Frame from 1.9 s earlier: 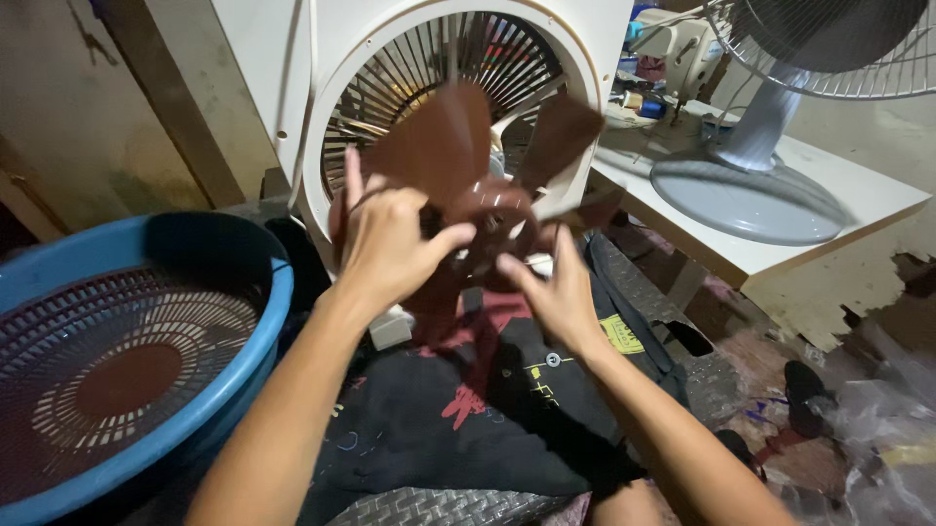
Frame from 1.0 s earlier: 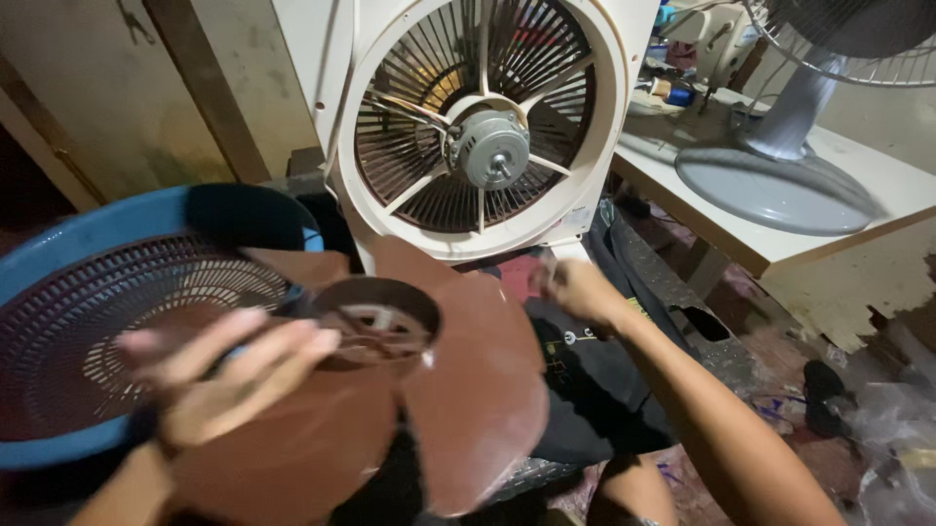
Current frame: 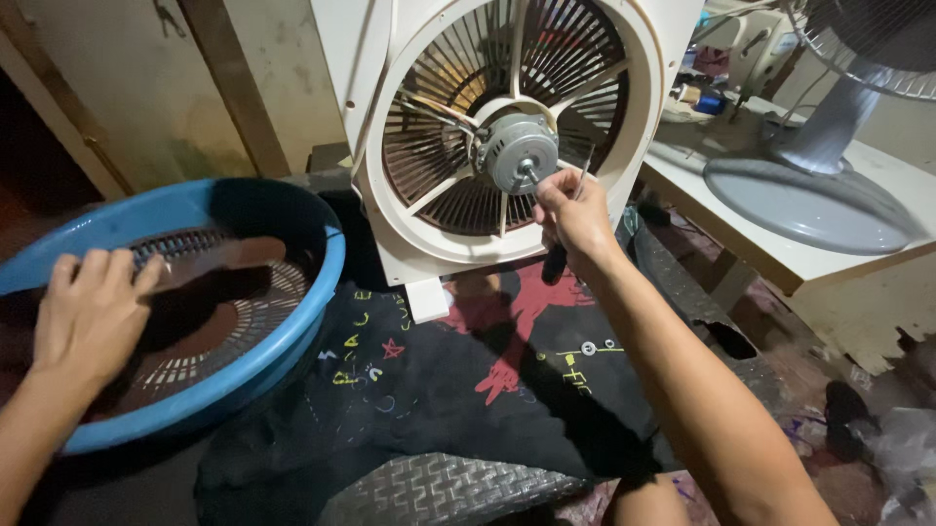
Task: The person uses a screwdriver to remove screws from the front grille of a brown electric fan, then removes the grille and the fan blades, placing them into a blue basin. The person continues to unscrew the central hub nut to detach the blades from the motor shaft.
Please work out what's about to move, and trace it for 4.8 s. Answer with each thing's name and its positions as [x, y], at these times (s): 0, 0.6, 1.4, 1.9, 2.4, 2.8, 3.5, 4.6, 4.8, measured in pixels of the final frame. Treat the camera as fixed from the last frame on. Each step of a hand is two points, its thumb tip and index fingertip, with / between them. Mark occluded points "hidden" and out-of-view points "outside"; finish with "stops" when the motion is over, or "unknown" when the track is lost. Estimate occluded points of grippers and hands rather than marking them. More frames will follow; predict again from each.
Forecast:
brown fan blade: [154, 285] [207, 300] stops
black-handled screwdriver: [565, 234] [567, 233] [571, 228] [567, 237] [584, 256] [598, 270] [581, 206] hidden hidden
left hand: [132, 296]/[150, 257] [262, 293]/[274, 220] [514, 183]/[552, 141] [522, 184]/[555, 143] [513, 176]/[542, 123] [515, 181]/[546, 114] [517, 181]/[534, 101] [519, 173]/[526, 114] [520, 173]/[526, 116]
right hand: [541, 186]/[543, 191] [539, 190]/[537, 196] [540, 189]/[536, 196] [543, 195]/[540, 201] [491, 285]/[484, 284] [568, 284]/[570, 275] [546, 171]/[547, 169] [526, 156]/[533, 179] [529, 164]/[533, 182]

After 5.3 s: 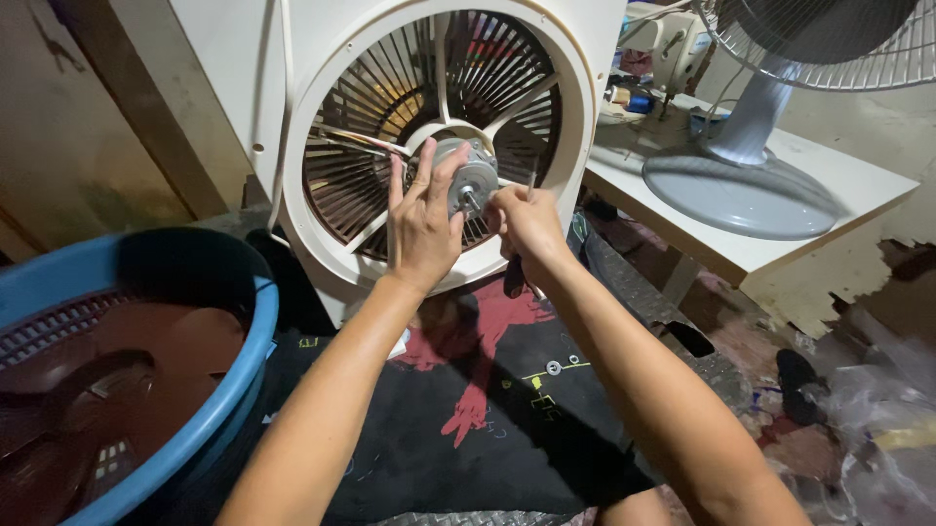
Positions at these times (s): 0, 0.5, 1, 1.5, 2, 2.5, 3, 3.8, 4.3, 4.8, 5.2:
black-handled screwdriver: [518, 251] [524, 234] [531, 216] [538, 197] [519, 234] [501, 267] [500, 250] [533, 263] [506, 253] [523, 285] [538, 312]
left hand: [462, 212]/[459, 151] [456, 210]/[457, 146] [461, 210]/[460, 148] [460, 207]/[468, 178] [455, 209]/[451, 210] [453, 224]/[454, 222] [454, 210]/[440, 150] [457, 209]/[448, 148] stops
right hand: [495, 197]/[490, 213] [479, 216]/[489, 188] [494, 178]/[501, 177] [508, 180]/[505, 178] [471, 199]/[473, 213] [473, 211]/[470, 213] [486, 186]/[484, 189] [512, 205]/[508, 202] [491, 192]/[489, 198] [495, 215]/[492, 226] [486, 279]/[479, 280]

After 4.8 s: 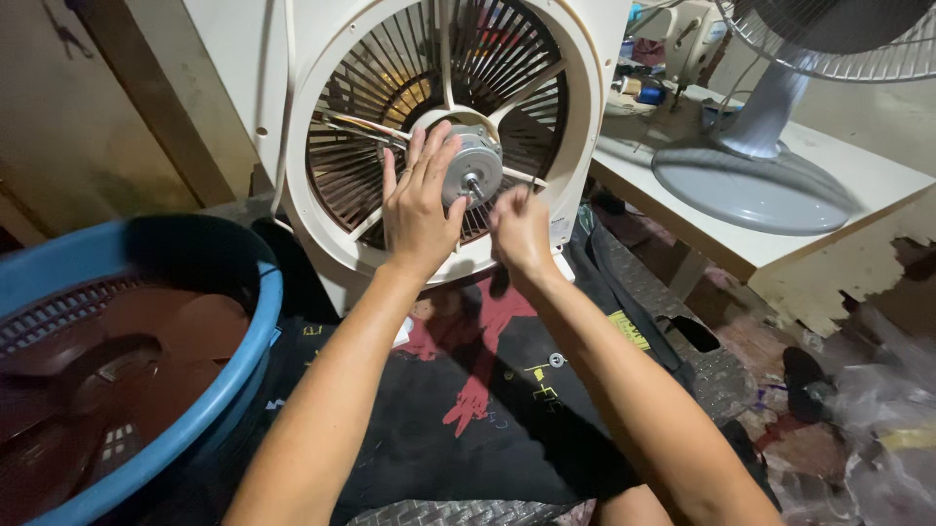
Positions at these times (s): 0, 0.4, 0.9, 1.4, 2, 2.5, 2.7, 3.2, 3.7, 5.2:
black-handled screwdriver: [529, 277] [543, 303] [511, 236] [523, 239] [522, 212] [509, 240] [502, 240] [548, 222] [509, 214] hidden
right hand: [501, 205]/[498, 216] [492, 270]/[485, 271] [490, 167]/[488, 188] [495, 168]/[498, 179] [484, 171]/[490, 183] [496, 176]/[495, 188] [498, 180]/[502, 193] [508, 191]/[508, 190] [493, 160]/[490, 170] [610, 92]/[581, 134]

